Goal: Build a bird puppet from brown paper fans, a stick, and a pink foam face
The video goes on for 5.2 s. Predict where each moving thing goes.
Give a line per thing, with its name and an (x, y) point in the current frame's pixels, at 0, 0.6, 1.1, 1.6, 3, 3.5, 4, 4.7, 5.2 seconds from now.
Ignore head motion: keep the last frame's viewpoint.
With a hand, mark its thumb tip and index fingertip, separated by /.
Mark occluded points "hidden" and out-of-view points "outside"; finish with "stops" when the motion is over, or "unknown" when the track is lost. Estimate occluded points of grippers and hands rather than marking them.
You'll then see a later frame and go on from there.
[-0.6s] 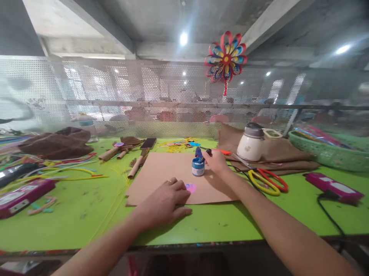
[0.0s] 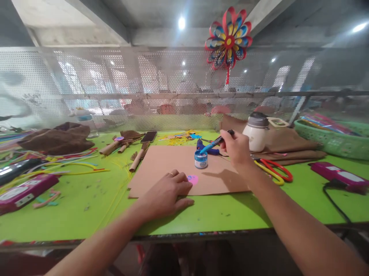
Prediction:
black pen with blue-painted tip: (217, 142) (202, 160) stops
right hand: (220, 132)/(221, 142) (201, 150)/(205, 158) stops

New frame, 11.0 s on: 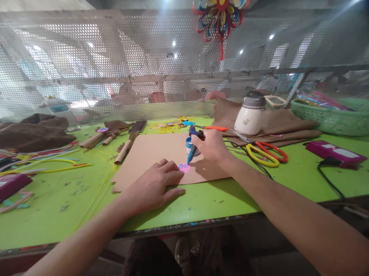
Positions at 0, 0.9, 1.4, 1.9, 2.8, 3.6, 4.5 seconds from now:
black pen with blue-painted tip: (194, 148) (193, 147) (194, 146) (205, 126) (201, 134) (193, 146) (194, 147)
right hand: (194, 137)/(198, 144) (193, 136)/(197, 145) (194, 135)/(199, 144) (208, 114)/(212, 127) (203, 120)/(206, 132) (190, 136)/(193, 145) (192, 138)/(196, 146)

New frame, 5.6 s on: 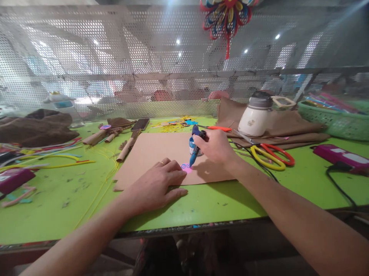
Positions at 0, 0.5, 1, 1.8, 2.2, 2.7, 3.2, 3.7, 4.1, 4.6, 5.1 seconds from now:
black pen with blue-painted tip: (197, 149) (197, 148) (197, 148) (198, 149) (199, 148) (199, 148) (198, 147) (197, 148) (198, 148) (203, 138) (212, 125)
right hand: (196, 138)/(200, 146) (196, 138)/(200, 147) (196, 137)/(202, 146) (197, 139)/(200, 147) (199, 138)/(204, 145) (199, 138)/(202, 145) (198, 137)/(202, 145) (198, 137)/(198, 145) (198, 138)/(201, 145) (205, 126)/(209, 137) (219, 111)/(217, 123)

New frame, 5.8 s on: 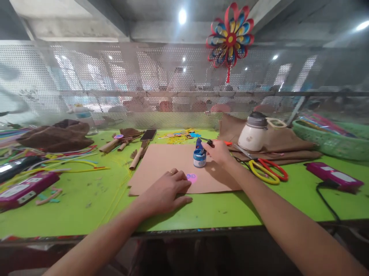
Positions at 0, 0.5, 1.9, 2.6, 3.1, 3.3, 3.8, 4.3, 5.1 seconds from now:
black pen with blue-painted tip: (206, 142) (209, 143) (200, 161) stops
right hand: (202, 143)/(206, 151) (207, 137)/(212, 146) (199, 151)/(201, 158) (200, 151)/(201, 157) unknown

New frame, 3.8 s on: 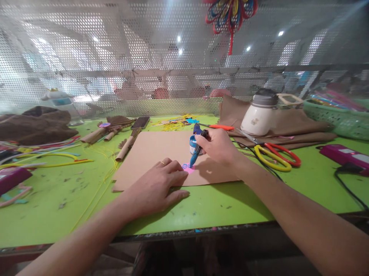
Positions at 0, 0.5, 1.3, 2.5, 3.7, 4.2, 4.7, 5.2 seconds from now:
black pen with blue-painted tip: (198, 149) (197, 149) (200, 147) (200, 147) (196, 149) (200, 143) (205, 141) (204, 142)
left hand: (189, 193)/(189, 183) (189, 194)/(190, 183) (189, 193)/(187, 185) (189, 193)/(188, 184) (190, 195)/(190, 184) (190, 196)/(189, 185) (190, 193)/(185, 188) (187, 189)/(181, 188)
right hand: (195, 137)/(197, 144) (196, 138)/(199, 146) (197, 138)/(200, 146) (198, 137)/(201, 143) (196, 135)/(197, 143) (201, 131)/(204, 141) (205, 126)/(211, 139) (204, 128)/(209, 139)

